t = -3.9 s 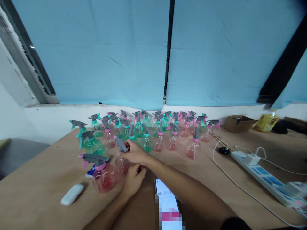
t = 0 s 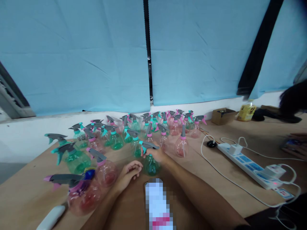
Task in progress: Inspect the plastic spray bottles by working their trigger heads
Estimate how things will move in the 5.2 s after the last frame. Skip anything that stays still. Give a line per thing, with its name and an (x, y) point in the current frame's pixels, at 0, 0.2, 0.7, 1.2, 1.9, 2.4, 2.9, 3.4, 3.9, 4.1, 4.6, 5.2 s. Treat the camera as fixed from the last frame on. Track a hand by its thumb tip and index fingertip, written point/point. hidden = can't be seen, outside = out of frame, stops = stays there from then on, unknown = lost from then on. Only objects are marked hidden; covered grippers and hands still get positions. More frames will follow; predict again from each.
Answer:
green spray bottle: (151, 161) (147, 160) (126, 158) (122, 156) (120, 153) stops
green spray bottle: (136, 145) (136, 145) (136, 145) (136, 145) (137, 150) (148, 158) (153, 161) (152, 161) (151, 162) (151, 162) (144, 157) (138, 149)
left hand: (140, 166)/(142, 169) (137, 171)/(144, 172) (134, 172)/(136, 171) (137, 163)/(138, 161) (134, 162)/(130, 163) (134, 159)/(130, 164) (134, 160)/(131, 167) (134, 159)/(131, 166) (134, 159)/(131, 165) (134, 159)/(131, 166) (136, 162)/(139, 168) (136, 161)/(139, 159)
right hand: (146, 152)/(139, 150) (141, 152)/(136, 149) (122, 148)/(123, 151) (121, 144)/(123, 138) (135, 138)/(133, 133) (145, 145)/(145, 140) (148, 152)/(144, 153) (148, 152)/(144, 153) (147, 152)/(141, 151) (147, 153)/(141, 153) (139, 147)/(136, 145) (136, 146)/(135, 140)

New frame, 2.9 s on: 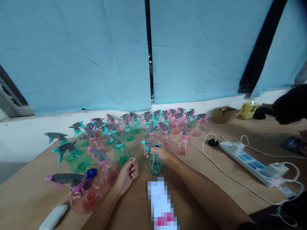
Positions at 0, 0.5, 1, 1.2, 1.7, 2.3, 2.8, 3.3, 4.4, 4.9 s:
green spray bottle: (155, 160) (154, 160) (154, 161) (153, 161) (146, 156) (140, 148) (137, 145) stops
pink spray bottle: (151, 135) (151, 135) (151, 135) (151, 135) (151, 135) (151, 135) (151, 135) (155, 136) (160, 158) (157, 159)
left hand: (136, 159)/(132, 166) (136, 158)/(133, 165) (135, 158)/(133, 164) (135, 158)/(133, 165) (138, 161)/(141, 167) (138, 160)/(141, 158) (139, 160)/(140, 154) (139, 160)/(142, 154) (138, 160)/(140, 160) (137, 165)/(135, 169)
right hand: (150, 151)/(145, 152) (150, 151)/(145, 152) (149, 151)/(143, 150) (149, 152)/(143, 152) (141, 146)/(138, 144) (137, 145)/(136, 139) (143, 152)/(140, 143) (150, 136)/(152, 127) (150, 149)/(145, 150) (149, 150)/(142, 148)

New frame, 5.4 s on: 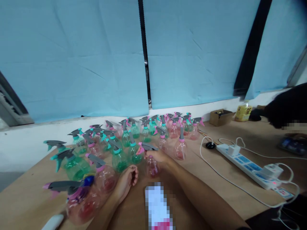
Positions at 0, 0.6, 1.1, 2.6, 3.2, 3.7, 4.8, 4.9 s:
pink spray bottle: (152, 162) (152, 163) (150, 163) (149, 146) (145, 142) stops
pink spray bottle: (163, 141) (163, 141) (163, 141) (163, 141) (163, 143) (161, 155) (152, 163) (151, 162)
right hand: (147, 155)/(139, 153) (147, 156)/(142, 156) (145, 156)/(141, 156) (148, 148)/(151, 137) (161, 136)/(168, 127) (156, 145)/(154, 144) (146, 155)/(142, 154) (146, 155)/(141, 154)

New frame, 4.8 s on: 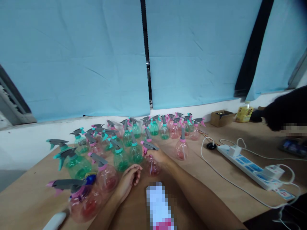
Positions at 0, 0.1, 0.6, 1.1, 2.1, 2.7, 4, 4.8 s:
pink spray bottle: (153, 162) (153, 162) (152, 162) (153, 162) (164, 155) (166, 147) (165, 142) (165, 142)
pink spray bottle: (182, 147) (182, 147) (182, 147) (182, 147) (182, 147) (182, 147) (184, 148) (153, 165)
right hand: (147, 154)/(144, 153) (147, 154)/(143, 153) (148, 155)/(141, 152) (148, 155)/(143, 153) (163, 148)/(163, 137) (165, 146)/(168, 135) (180, 139)/(186, 130) (148, 156)/(143, 154)

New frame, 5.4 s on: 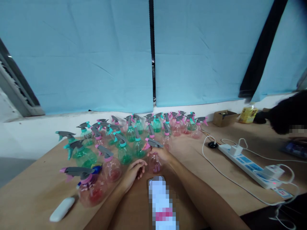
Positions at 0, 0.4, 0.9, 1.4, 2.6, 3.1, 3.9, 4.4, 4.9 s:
pink spray bottle: (156, 158) (155, 159) (156, 158) (160, 157) (183, 142) stops
pink spray bottle: (92, 186) (92, 186) (92, 186) (92, 186) (92, 186) (113, 174) (137, 161) (149, 156) (155, 156)
right hand: (151, 152)/(146, 150) (154, 149)/(151, 148) (154, 149)/(150, 147) (156, 149)/(152, 144) (181, 139)/(187, 134) (189, 137)/(193, 137) (183, 139)/(193, 132) (162, 151)/(161, 141) (148, 150)/(143, 145)

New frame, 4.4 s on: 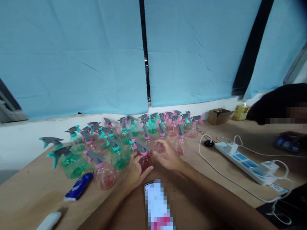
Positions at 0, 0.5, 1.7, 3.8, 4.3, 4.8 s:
pink spray bottle: (145, 160) (150, 160) (153, 158) (88, 199) (84, 202) (84, 202)
left hand: (149, 166)/(144, 155) (143, 162)/(144, 161) (134, 168)/(133, 173) unknown
right hand: (157, 154)/(156, 143) (143, 153)/(138, 148) (148, 149)/(146, 149) (79, 182)/(79, 179) (93, 164)/(95, 155) (101, 157)/(98, 151)

